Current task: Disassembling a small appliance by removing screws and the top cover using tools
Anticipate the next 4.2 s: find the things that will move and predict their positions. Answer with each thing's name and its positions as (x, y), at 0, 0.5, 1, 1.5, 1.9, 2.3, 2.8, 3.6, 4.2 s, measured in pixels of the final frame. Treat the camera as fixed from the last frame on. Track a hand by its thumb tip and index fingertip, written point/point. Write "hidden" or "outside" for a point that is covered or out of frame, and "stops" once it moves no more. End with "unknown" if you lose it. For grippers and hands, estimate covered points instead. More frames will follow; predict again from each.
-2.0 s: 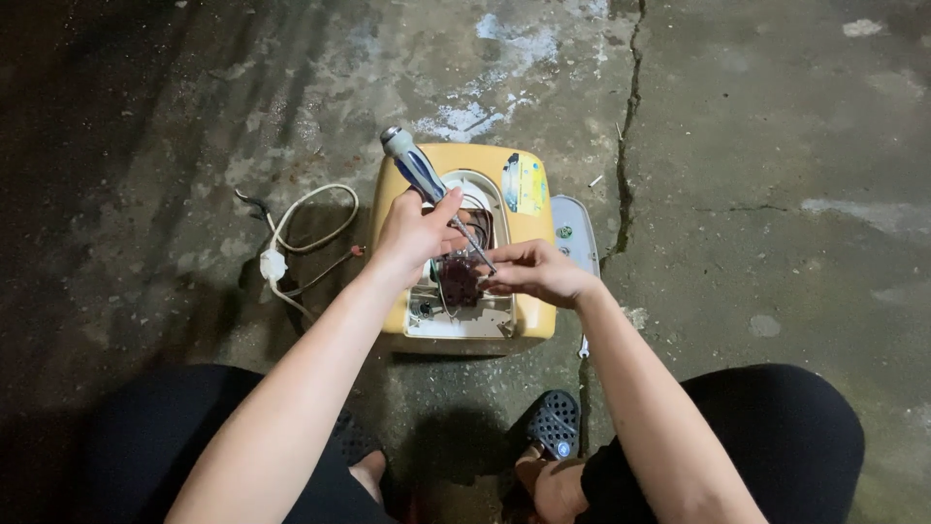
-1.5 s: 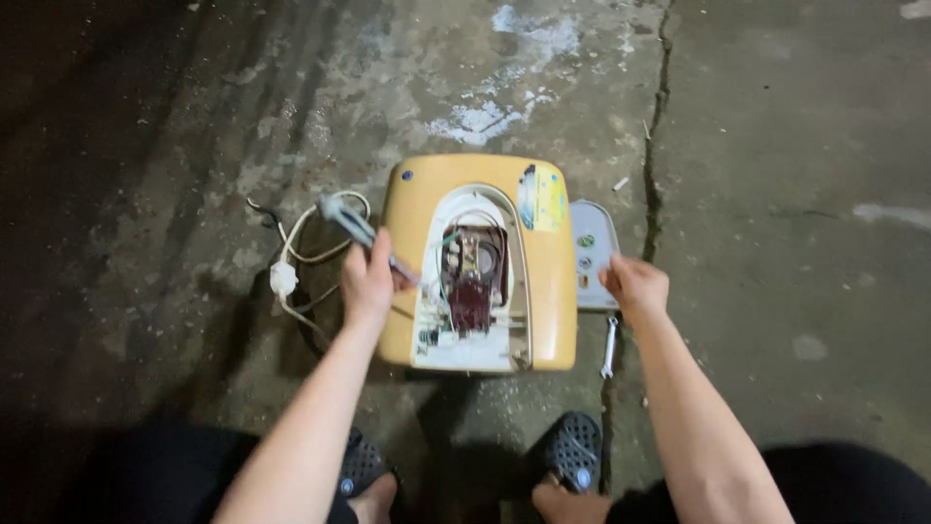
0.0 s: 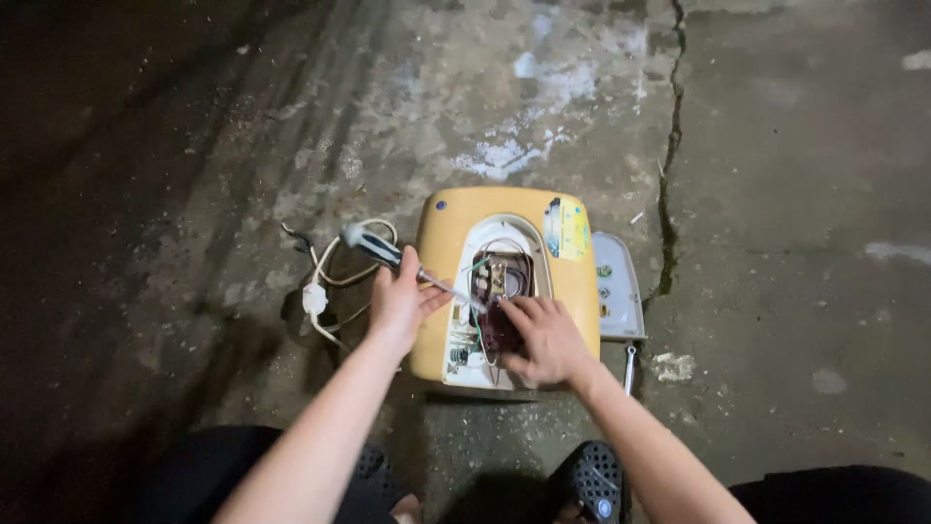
grey and blue screwdriver: (400, 262) (412, 262) (437, 258) (446, 268) (455, 274) (454, 268) (464, 281) (473, 281) (472, 278)
left hand: (407, 245)/(415, 263) (437, 265)/(430, 265) (466, 274)/(454, 274) (471, 287)/(457, 283) (479, 294)/(464, 291) (479, 287)/(463, 290) (486, 304)/(471, 298) stops
right hand: (507, 362)/(499, 300) (501, 340)/(500, 323) (479, 363)/(470, 327) (510, 333)/(503, 324) (497, 345)/(476, 324) (489, 353)/(481, 332) (530, 328)/(532, 299) (526, 327)/(529, 307) (504, 351)/(495, 321)

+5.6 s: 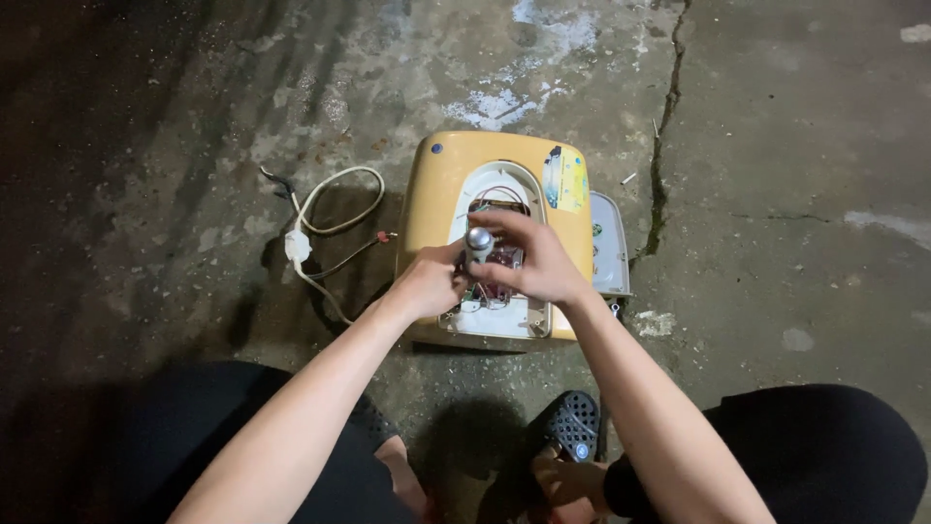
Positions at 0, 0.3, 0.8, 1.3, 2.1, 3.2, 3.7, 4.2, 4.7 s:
left hand: (476, 279)/(468, 271) (473, 277)/(465, 267) (473, 274)/(467, 266) (477, 282)/(473, 266) (487, 270)/(516, 239) (500, 231)/(478, 235) (497, 264)/(497, 247) (514, 246)/(500, 233) (505, 231)/(474, 233)
right hand: (475, 273)/(471, 223) (462, 263)/(460, 221) (468, 262)/(462, 222) (476, 266)/(468, 228) (470, 275)/(479, 245) (474, 274)/(473, 239) (463, 273)/(465, 265) (461, 272)/(465, 265) (477, 262)/(496, 243)

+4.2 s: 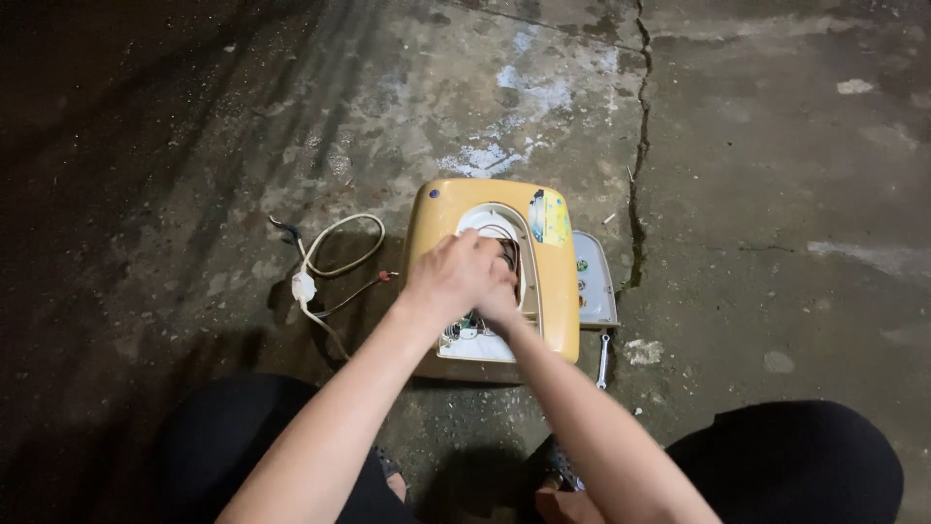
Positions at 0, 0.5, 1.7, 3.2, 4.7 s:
grey and blue screwdriver: hidden hidden (484, 268) (420, 252) (473, 293)
left hand: (502, 267)/(489, 256) (494, 254)/(465, 256) (484, 270)/(474, 257) (445, 263)/(444, 250) (471, 281)/(501, 268)
right hand: (454, 295)/(457, 288) (468, 284)/(486, 266) (470, 293)/(467, 268) (488, 311)/(488, 298) (471, 298)/(484, 292)

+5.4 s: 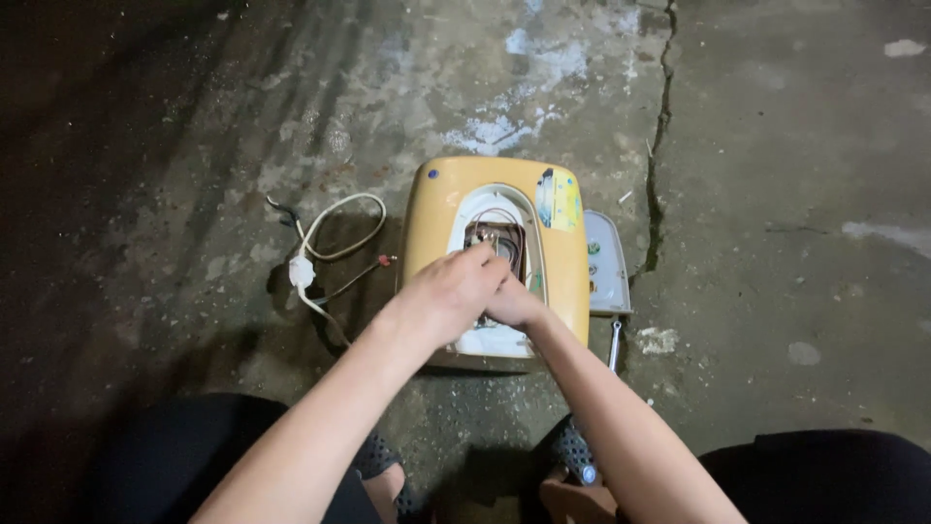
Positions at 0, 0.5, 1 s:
left hand: (496, 288)/(496, 277) (491, 272)/(481, 264) (488, 253)/(481, 258)
right hand: (454, 294)/(467, 269) (444, 285)/(458, 258) (450, 260)/(474, 231)

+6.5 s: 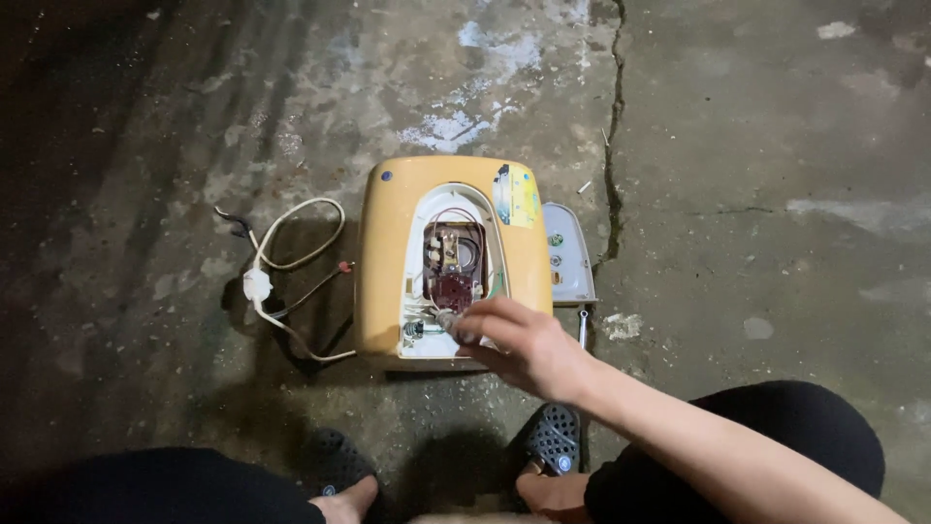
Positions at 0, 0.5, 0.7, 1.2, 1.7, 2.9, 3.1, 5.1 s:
grey and blue screwdriver: (464, 330) (453, 279) (454, 277) (441, 261) (436, 263) (432, 275) hidden (426, 273)
right hand: (465, 348)/(455, 330) (450, 288)/(452, 270) (452, 285)/(454, 270) (436, 274)/(443, 248) (469, 246)/(475, 206) (423, 294)/(434, 244) (443, 289)/(447, 274) unknown

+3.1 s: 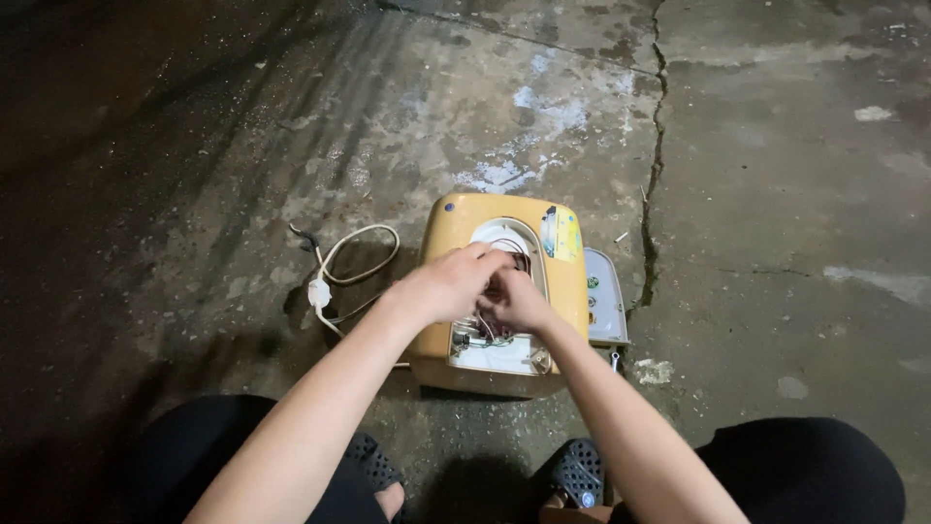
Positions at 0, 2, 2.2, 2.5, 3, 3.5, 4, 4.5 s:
left hand: (474, 298)/(502, 263) (489, 276)/(462, 271) (497, 278)/(466, 274) (493, 267)/(464, 269) (486, 291)/(511, 268) (493, 273)/(499, 280) (490, 271)/(493, 278) (496, 272)/(493, 269)

